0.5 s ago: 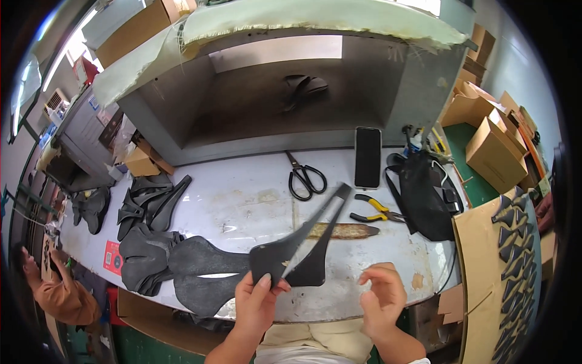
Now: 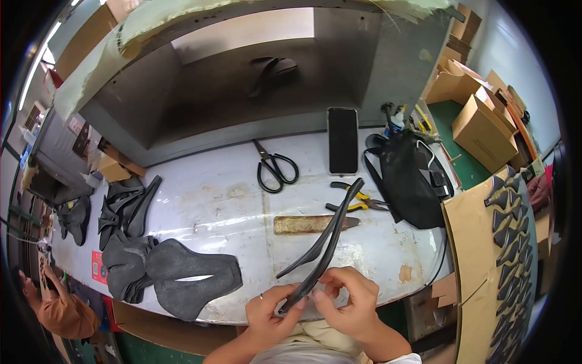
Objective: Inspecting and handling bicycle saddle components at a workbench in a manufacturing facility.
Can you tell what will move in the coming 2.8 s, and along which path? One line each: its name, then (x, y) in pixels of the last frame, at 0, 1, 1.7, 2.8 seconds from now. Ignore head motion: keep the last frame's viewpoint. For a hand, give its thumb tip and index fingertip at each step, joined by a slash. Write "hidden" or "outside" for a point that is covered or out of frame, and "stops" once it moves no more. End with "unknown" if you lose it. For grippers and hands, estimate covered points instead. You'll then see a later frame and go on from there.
black split bicycle saddle shell: (323, 250) (329, 256) (315, 278) (302, 289)
left hand: (301, 301)/(295, 287) (308, 309)/(300, 298) (286, 310)/(288, 298) (265, 277)/(260, 278)
right hand: (320, 292)/(327, 276) (326, 289)/(328, 287) (401, 312)/(400, 324) (415, 310)/(423, 304)

